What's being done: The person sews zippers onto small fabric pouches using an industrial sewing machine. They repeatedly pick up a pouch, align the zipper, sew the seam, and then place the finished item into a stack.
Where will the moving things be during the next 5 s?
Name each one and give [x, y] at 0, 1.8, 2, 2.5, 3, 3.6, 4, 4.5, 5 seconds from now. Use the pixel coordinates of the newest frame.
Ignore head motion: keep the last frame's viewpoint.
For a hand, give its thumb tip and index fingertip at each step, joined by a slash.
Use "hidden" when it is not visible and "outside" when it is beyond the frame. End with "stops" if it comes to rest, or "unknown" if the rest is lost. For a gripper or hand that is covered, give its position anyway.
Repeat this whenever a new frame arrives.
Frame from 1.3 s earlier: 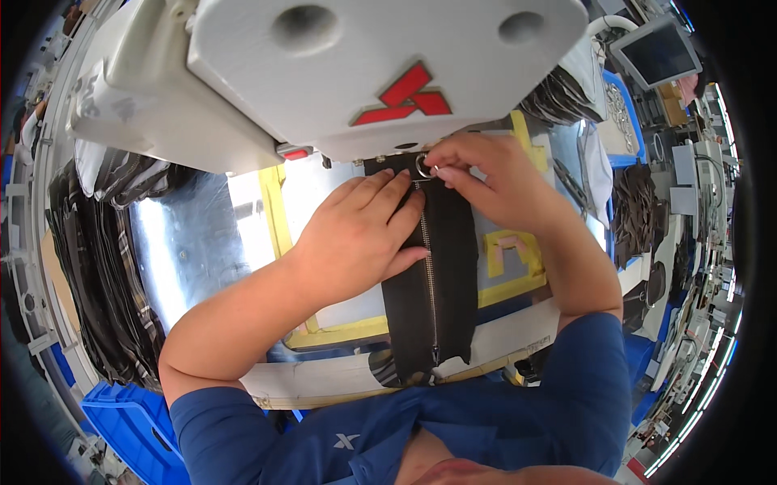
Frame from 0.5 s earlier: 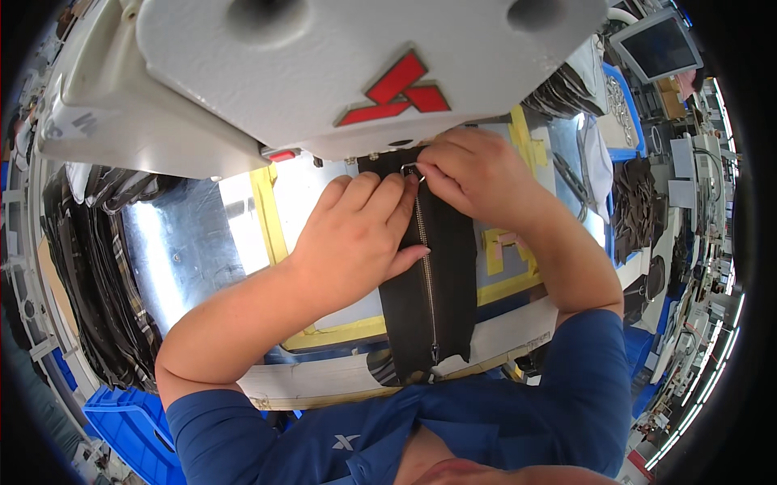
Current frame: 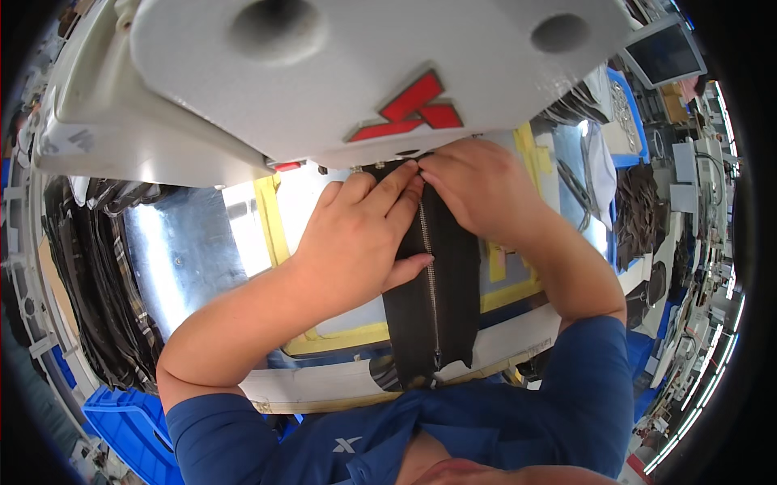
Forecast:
dark fabric panel with metal zipper: [431, 273] [402, 269] [398, 268] [401, 270] [402, 279] [404, 283] [403, 283] [404, 271] [398, 273]
small zippered pouch with white lining: hidden hidden hidden hidden hidden hidden hidden [88, 140] [81, 159]
left hand: [413, 260]/[414, 184] [391, 233]/[379, 174] [388, 236]/[371, 173] [397, 248]/[379, 169] [405, 277]/[370, 171] [401, 271]/[369, 162] [399, 271]/[365, 164] [354, 243]/[321, 167] [74, 184]/[73, 186]
right hand: [438, 178]/[429, 162] [413, 186]/[401, 164] [409, 191]/[399, 167] [399, 208]/[398, 165] [383, 258]/[398, 166] [384, 254]/[401, 164] [383, 251]/[400, 162] [385, 243]/[403, 155] [375, 232]/[395, 151]

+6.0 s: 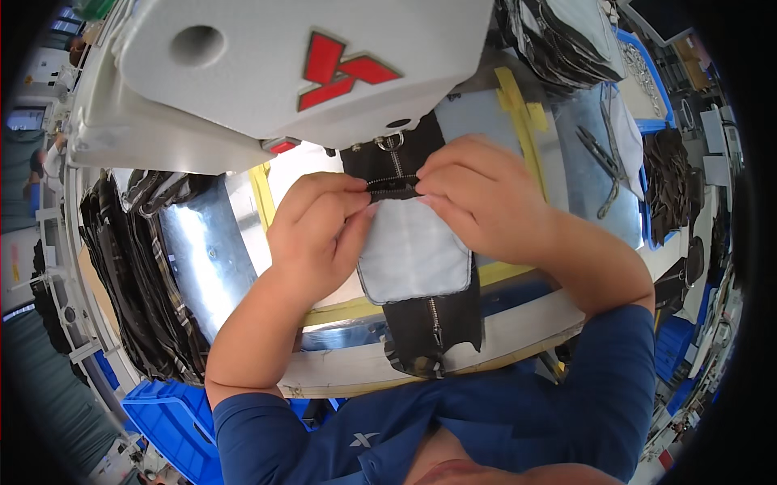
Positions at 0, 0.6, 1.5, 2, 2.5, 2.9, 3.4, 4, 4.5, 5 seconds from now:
small zippered pouch with white lining: [410, 242] [410, 252] [409, 242] [411, 249] [404, 259] [417, 248] [425, 258] [419, 253] [408, 223] [410, 239]
left hand: [362, 205]/[360, 198] [382, 241]/[379, 217] [367, 214]/[358, 202] [332, 218]/[317, 203] [342, 212]/[327, 197] [341, 218]/[326, 205] [336, 214]/[322, 200] [340, 217]/[323, 202] [399, 254]/[355, 171] [379, 274]/[370, 231]
right hand: [432, 200]/[429, 189] [442, 229]/[434, 214] [440, 199]/[437, 179] [466, 269]/[455, 225] [458, 280]/[437, 244] [433, 256]/[418, 212] [440, 246]/[416, 223] [438, 242]/[420, 212] [461, 206]/[466, 196] [462, 186]/[464, 179]

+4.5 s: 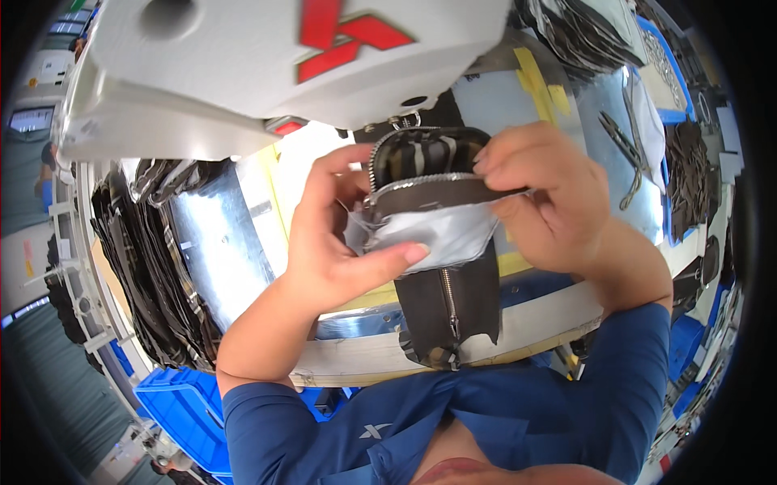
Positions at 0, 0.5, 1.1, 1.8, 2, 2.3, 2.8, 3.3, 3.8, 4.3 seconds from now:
small zippered pouch with white lining: [427, 209] [434, 225] [435, 223] [396, 208] [402, 222] [404, 231] [425, 206] [432, 233] [430, 226] [429, 227]
left hand: [417, 241]/[371, 153] [395, 263]/[387, 217] [392, 263]/[388, 224] [366, 174]/[363, 159] [378, 189]/[384, 177] [405, 241]/[404, 222] [388, 232]/[390, 224] [391, 241]/[395, 245] [369, 247]/[391, 254] [364, 245]/[387, 256]
right hand: [484, 191]/[490, 181] [484, 171]/[487, 163] [485, 171]/[487, 164] [455, 251]/[449, 237] [449, 267]/[451, 254] [436, 235]/[446, 223] [448, 208]/[464, 199] [454, 236]/[451, 222] [460, 233]/[452, 219] [467, 248]/[456, 219]

